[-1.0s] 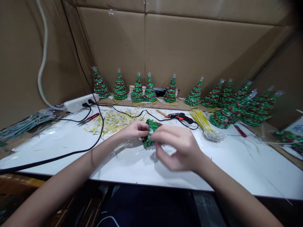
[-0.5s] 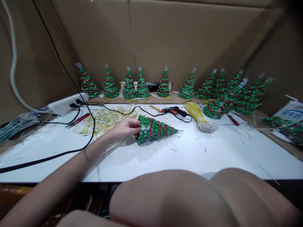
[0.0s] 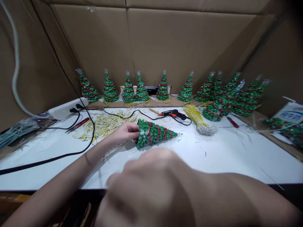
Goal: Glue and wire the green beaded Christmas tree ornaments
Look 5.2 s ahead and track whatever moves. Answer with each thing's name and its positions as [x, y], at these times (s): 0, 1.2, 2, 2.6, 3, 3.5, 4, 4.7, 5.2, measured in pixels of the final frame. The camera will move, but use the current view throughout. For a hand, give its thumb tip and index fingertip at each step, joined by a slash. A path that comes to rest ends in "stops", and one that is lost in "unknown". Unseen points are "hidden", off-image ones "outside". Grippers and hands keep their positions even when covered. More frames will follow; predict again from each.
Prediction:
black and orange hot glue gun: [171, 113] [171, 111] [171, 108] [171, 108] [171, 108] [174, 100] [185, 97] [177, 118] [175, 120]
right hand: [133, 184]/[123, 188] [175, 112]/[179, 117] [174, 111]/[178, 112] [174, 111]/[179, 112] [175, 111]/[179, 111] [178, 106]/[181, 104] [179, 109]/[186, 107] [176, 125]/[177, 125] [174, 126]/[177, 128]

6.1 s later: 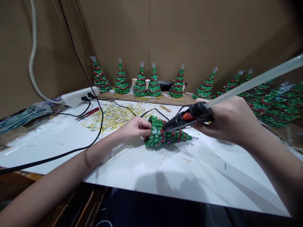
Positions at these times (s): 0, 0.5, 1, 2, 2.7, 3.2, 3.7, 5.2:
black and orange hot glue gun: [191, 117] [190, 115] [191, 115] [195, 118] [199, 128] [198, 138] [197, 141] [201, 123]
right hand: [194, 119]/[194, 116] [197, 118]/[194, 117] [198, 117]/[195, 118] [193, 124]/[193, 120] [193, 131]/[203, 132] [198, 133]/[203, 138] [199, 131]/[196, 136] [194, 128]/[196, 126]

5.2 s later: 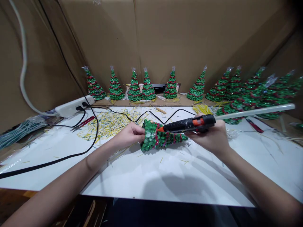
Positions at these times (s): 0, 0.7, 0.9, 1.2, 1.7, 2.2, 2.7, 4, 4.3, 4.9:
black and orange hot glue gun: [192, 124] [197, 118] [197, 110] [194, 112] [188, 117] [185, 119] stops
right hand: [186, 129]/[188, 126] [191, 124]/[196, 125] [193, 115]/[199, 115] [198, 118]/[199, 114] [195, 122]/[193, 116] [197, 124]/[191, 117] [196, 124]/[191, 117] stops

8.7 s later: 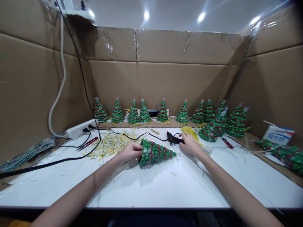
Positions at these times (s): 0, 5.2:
right hand: [181, 143]/[179, 137] [153, 149]/[144, 143]

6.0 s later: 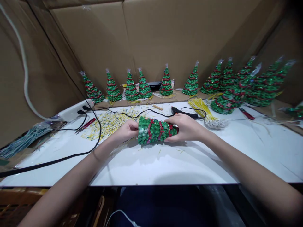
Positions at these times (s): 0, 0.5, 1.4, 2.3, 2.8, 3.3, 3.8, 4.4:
left hand: [145, 135]/[146, 137] [135, 133]/[142, 133] [139, 133]/[147, 133] [150, 135]/[149, 135] stops

